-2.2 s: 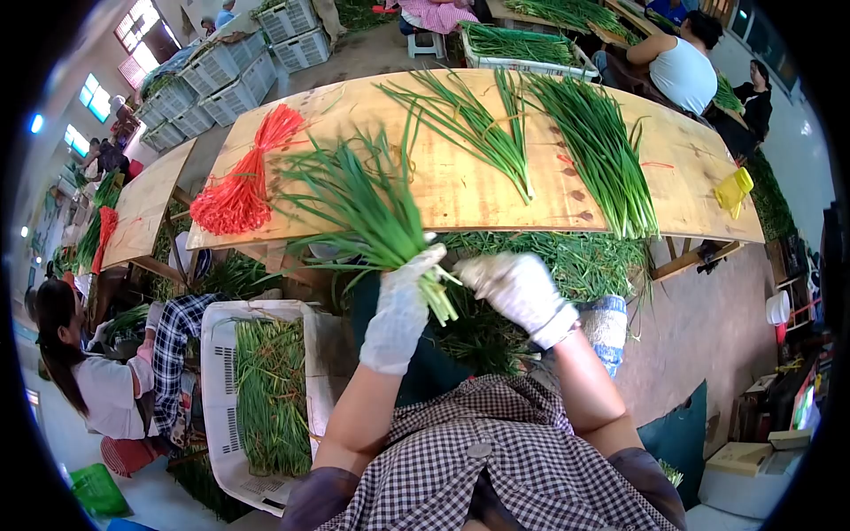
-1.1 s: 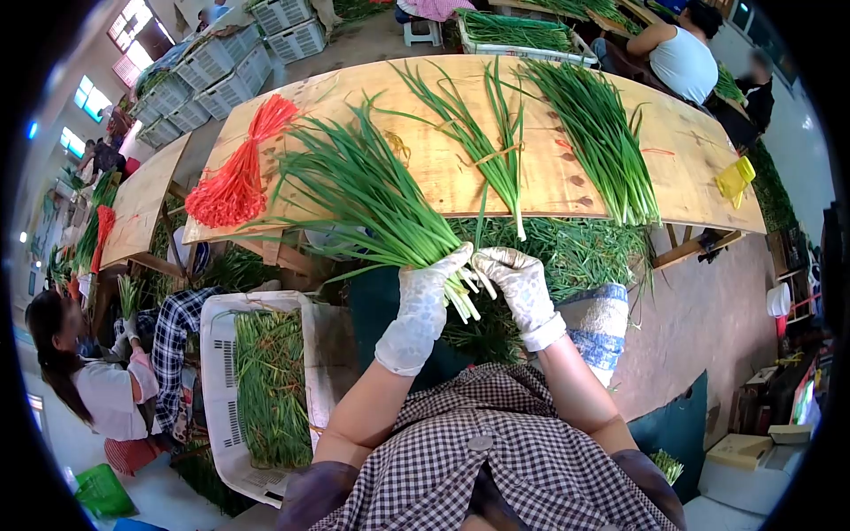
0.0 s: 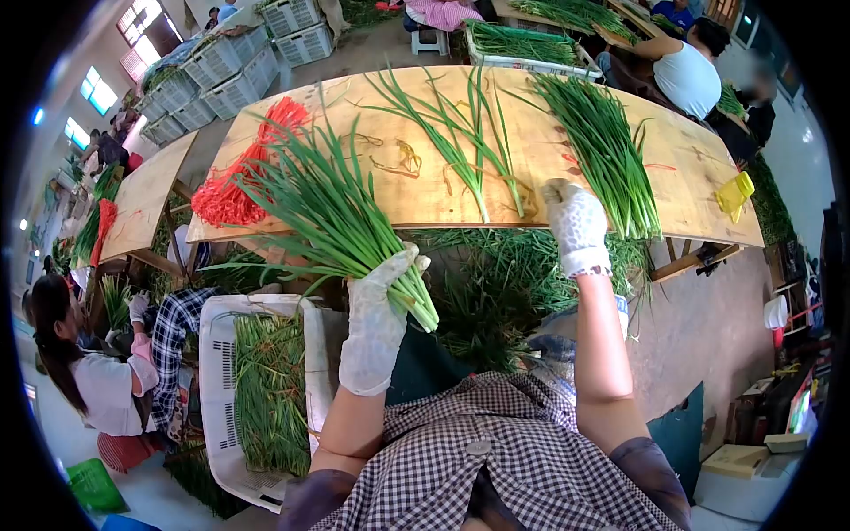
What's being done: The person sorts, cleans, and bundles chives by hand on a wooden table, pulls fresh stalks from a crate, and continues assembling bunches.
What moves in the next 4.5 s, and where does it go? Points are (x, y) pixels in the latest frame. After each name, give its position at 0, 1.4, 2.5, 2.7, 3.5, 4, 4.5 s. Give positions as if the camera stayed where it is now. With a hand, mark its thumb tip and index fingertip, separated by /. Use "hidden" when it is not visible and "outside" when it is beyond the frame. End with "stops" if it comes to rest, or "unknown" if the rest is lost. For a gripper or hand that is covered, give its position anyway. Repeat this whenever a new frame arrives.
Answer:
bunch of green chives: (340, 215) (365, 214) (382, 224) (365, 217) (386, 224) (167, 177) (432, 160)
few loose chive stalks: (462, 149) (446, 170) hidden hidden hidden hidden hidden
left hand: (406, 254)/(395, 241) (440, 249)/(428, 233) (443, 265)/(428, 250) (430, 257)/(414, 241) (447, 269)/(433, 253) (247, 237)/(251, 201) (470, 193)/(488, 188)
right hand: (547, 184)/(554, 183) (485, 250)/(477, 239) (466, 287)/(466, 284) (487, 355)/(500, 345) (474, 283)/(468, 281) (479, 134)/(497, 115) (548, 236)/(542, 220)

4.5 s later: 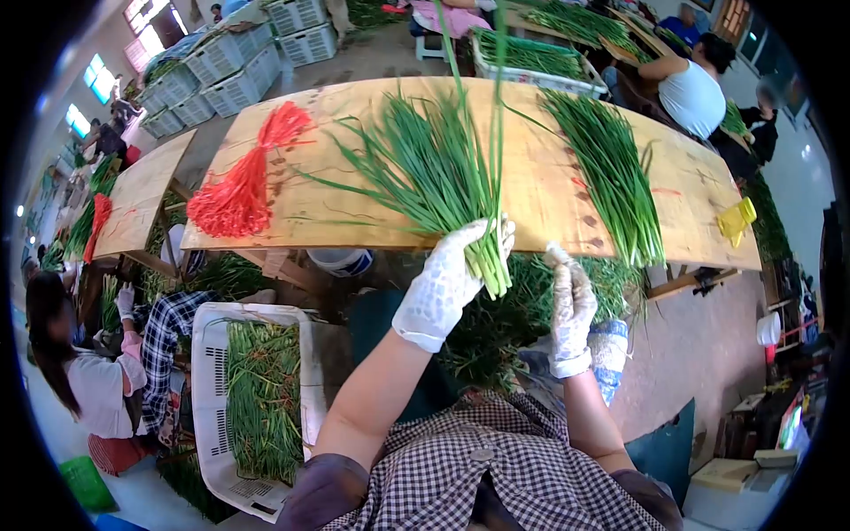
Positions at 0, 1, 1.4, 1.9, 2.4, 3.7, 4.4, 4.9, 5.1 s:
bunch of green chives: (444, 183) (463, 206) (459, 205) (451, 215) (519, 93) (470, 183) (446, 214) (416, 230) (415, 234)
left hand: (482, 221)/(500, 216) (501, 264)/(515, 257) (495, 262)/(512, 254) (496, 296)/(494, 278) (509, 176)/(512, 156) (510, 217)/(526, 223) (495, 285)/(504, 284) (470, 313)/(477, 305) (482, 318)/(487, 305)
right hand: (559, 269)/(554, 252) (539, 323)/(539, 318) (552, 274)/(566, 251) (609, 205)/(613, 204) (490, 204)/(509, 125) (484, 266)/(474, 261) (490, 323)/(488, 318) (641, 223)/(647, 220) (640, 208)/(650, 206)

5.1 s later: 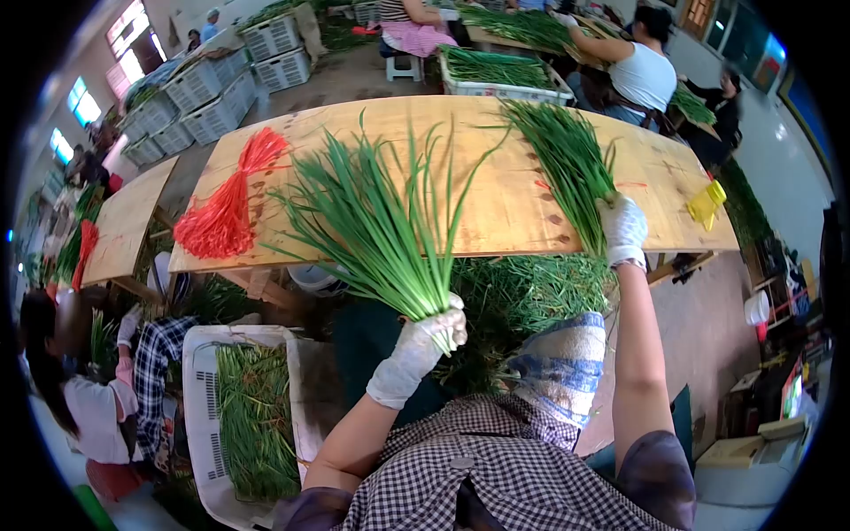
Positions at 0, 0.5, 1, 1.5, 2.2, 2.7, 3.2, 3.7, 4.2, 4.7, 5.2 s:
bunch of green chives: (385, 242) (403, 259) (459, 238) (475, 245) (567, 319) (592, 175) hidden hidden hidden hidden hidden
bunch of green chives: hidden hidden hidden hidden hidden hidden hidden hidden (311, 450) (289, 459) (309, 452)
left hand: (453, 314)/(458, 302) (459, 318)/(465, 310) (463, 382)/(455, 357) (497, 390)/(472, 359) (353, 337)/(336, 322) (385, 346)/(374, 333) (352, 403)/(337, 394) (235, 495)/(228, 493) (317, 502)/(308, 498) (289, 496)/(293, 495) (315, 497)/(318, 496)
right hand: (602, 201)/(612, 199) (444, 331)/(460, 283) (475, 306)/(458, 301) (480, 313)/(460, 300) (644, 350)/(641, 330) (620, 201)/(633, 209) (557, 197)/(568, 165) (328, 366)/(312, 340) (327, 377)/(315, 359) (322, 386)/(315, 370) (322, 402)/(312, 387)

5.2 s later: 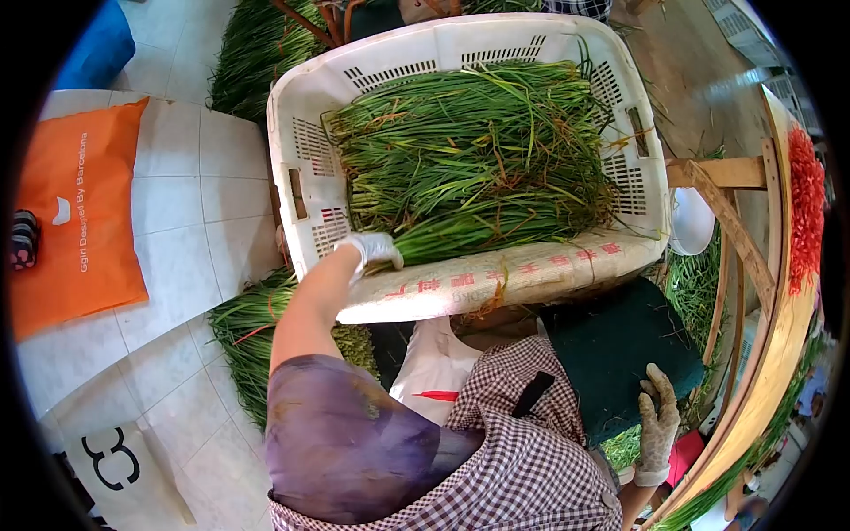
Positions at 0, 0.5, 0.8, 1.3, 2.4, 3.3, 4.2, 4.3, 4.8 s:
bunch of green chives: (467, 236) (480, 234) (502, 220) (499, 203) (789, 375) (689, 494) hidden hidden hidden
left hand: (400, 265)/(395, 258) (398, 271)/(403, 254) (422, 245)/(441, 197) (429, 196)/(432, 176) outside/(742, 502) (707, 480)/(702, 465) unknown
right hand: (644, 398)/(655, 370) (637, 409)/(650, 381) (639, 420)/(652, 393) (632, 420)/(642, 395) (686, 508)/(711, 488) outside/(680, 511) unknown

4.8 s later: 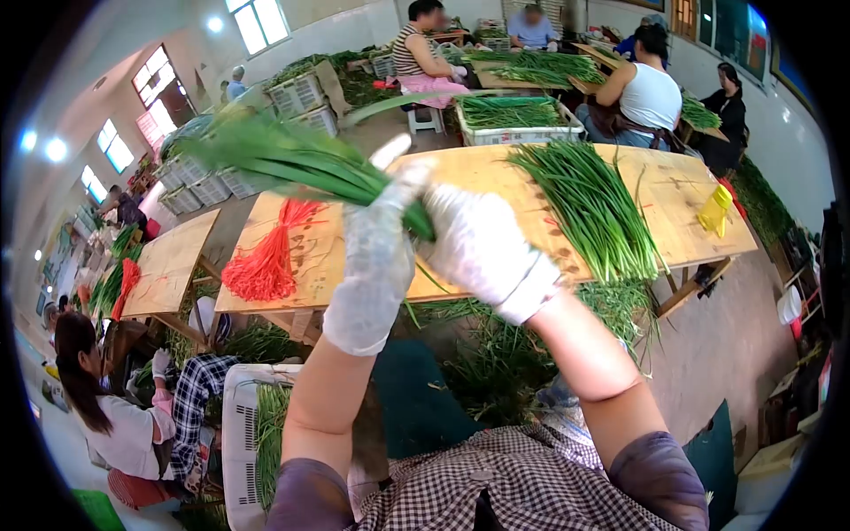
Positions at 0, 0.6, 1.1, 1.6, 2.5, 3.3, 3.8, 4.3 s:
bunch of green chives: (325, 166) (442, 291) (406, 300) (389, 322) (341, 341) (400, 294) (347, 297) (375, 300)
left hand: (411, 158)/(402, 137) (337, 223)/(354, 228) (288, 286)/(313, 315) (268, 312)/(290, 334) (237, 343)/(253, 364) (457, 332)/(445, 306) (419, 313)/(414, 300) (455, 326)/(448, 305)
right hand: (424, 221)/(424, 177) (526, 332)/(520, 317) (555, 323)/(556, 299) (558, 308)/(558, 297) (601, 312)/(592, 307) (519, 335)/(512, 328) (566, 373)/(568, 368) (520, 351)/(507, 337)

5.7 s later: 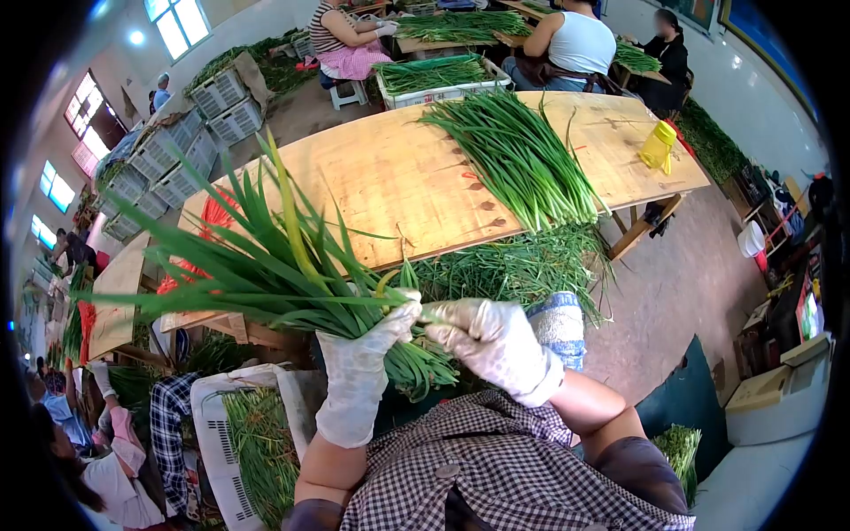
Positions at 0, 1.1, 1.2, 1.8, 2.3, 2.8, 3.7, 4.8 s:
bunch of green chives: (312, 292) (316, 324) (316, 315) (324, 317) (327, 328) (326, 335) (320, 328) (317, 316)
left hand: (405, 308)/(382, 285) (207, 313)/(212, 282) (207, 310)/(213, 280) (229, 307)/(228, 276) (238, 300)/(242, 277) (228, 309)/(236, 289) (225, 312)/(231, 292) (222, 314)/(225, 291)
right hand: (440, 328)/(438, 299) (472, 266)/(457, 261) (479, 263)/(460, 256) (435, 281)/(429, 268) (440, 309)/(426, 306) (468, 286)/(464, 269) (474, 264)/(466, 266) (418, 296)/(420, 309)

